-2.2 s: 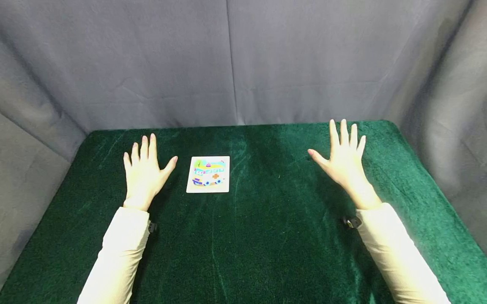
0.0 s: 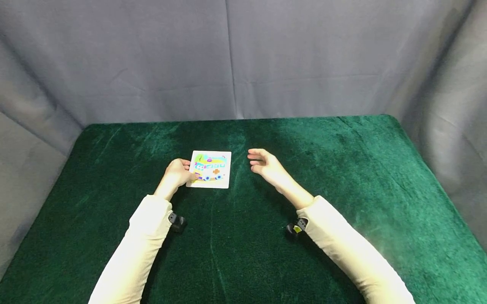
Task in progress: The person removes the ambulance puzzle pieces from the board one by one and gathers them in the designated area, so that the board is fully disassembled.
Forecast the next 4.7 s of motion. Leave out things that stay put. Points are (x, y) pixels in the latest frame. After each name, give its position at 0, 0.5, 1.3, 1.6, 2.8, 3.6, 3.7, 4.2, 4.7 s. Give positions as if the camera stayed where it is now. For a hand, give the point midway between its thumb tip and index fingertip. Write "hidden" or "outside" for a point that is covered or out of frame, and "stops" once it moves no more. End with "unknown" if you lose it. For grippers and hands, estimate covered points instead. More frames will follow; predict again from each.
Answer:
square ambulance puzzle board: (209, 169) (210, 170) (217, 169) (218, 169) (242, 175) stops
green corner puzzle piece: (201, 158) (202, 158) (208, 158) (209, 157) (232, 163) stops
left hand: (198, 170) (194, 169) (201, 166) (204, 164) (226, 170) stops
right hand: (251, 159) (240, 162) (229, 160) (229, 157) (233, 164) stops

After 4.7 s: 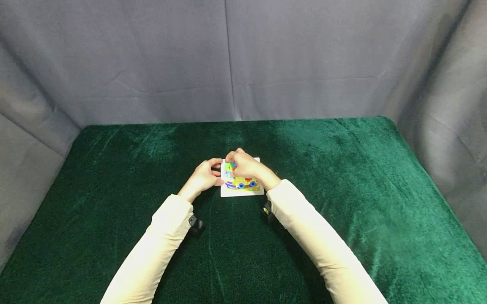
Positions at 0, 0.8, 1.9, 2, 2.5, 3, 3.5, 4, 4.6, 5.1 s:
green corner puzzle piece: (231, 166) (231, 166) (231, 166) (231, 166) (231, 166) (231, 166) (230, 166) (232, 164) (229, 165) (240, 156)
right hand: (230, 167) (231, 168) (231, 168) (231, 168) (230, 168) (230, 168) (230, 168) (229, 168) (230, 161) (244, 153)

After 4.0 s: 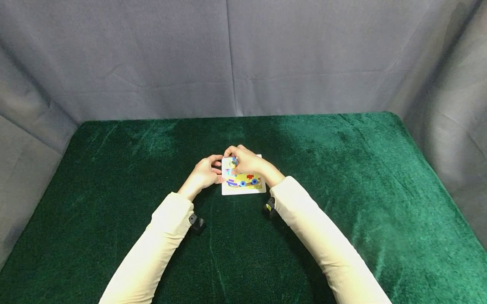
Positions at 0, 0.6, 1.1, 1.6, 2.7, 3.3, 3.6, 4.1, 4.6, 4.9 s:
green corner puzzle piece: (234, 161) (230, 162) (242, 153) (270, 150) (293, 157) stops
right hand: (231, 165) (231, 157) (246, 150) (273, 146) (293, 153) (295, 153) (289, 151) (255, 158) (242, 165) (241, 164)

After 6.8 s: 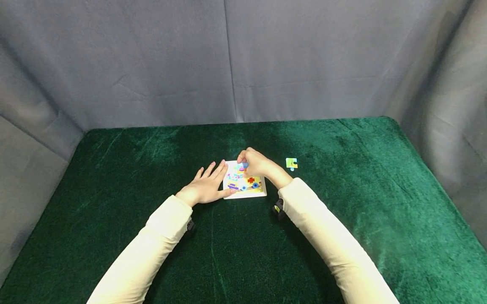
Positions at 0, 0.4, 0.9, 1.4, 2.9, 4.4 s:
pale blue puzzle piece with purple siren: (242, 166) (246, 166) (244, 167) (243, 167) (243, 167) (267, 154)
right hand: (243, 169) (243, 169) (243, 168) (246, 163) (248, 164) (271, 153)

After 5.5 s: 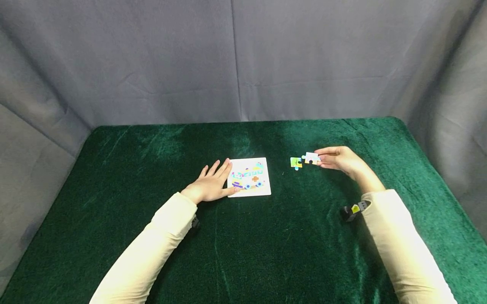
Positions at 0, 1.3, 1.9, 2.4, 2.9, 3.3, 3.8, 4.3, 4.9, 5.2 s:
right hand: (314, 155) (317, 156) (318, 152) (281, 157) (262, 163) (258, 166) stops

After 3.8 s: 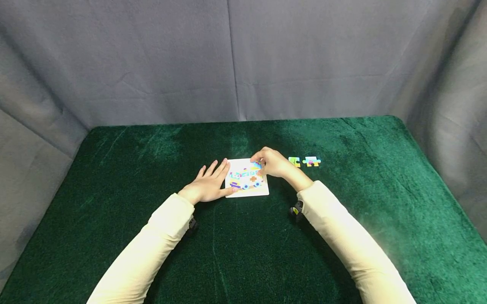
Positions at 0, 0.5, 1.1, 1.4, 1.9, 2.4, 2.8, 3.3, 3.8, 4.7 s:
pale blue and yellow corner puzzle piece: (256, 165) (256, 165) (256, 165) (258, 165) (259, 164) (258, 163) (257, 164) (256, 164) (271, 161) (319, 154)
right hand: (255, 167) (256, 167) (256, 167) (256, 167) (255, 166) (254, 167) (255, 164) (258, 163) (273, 158) (321, 150)

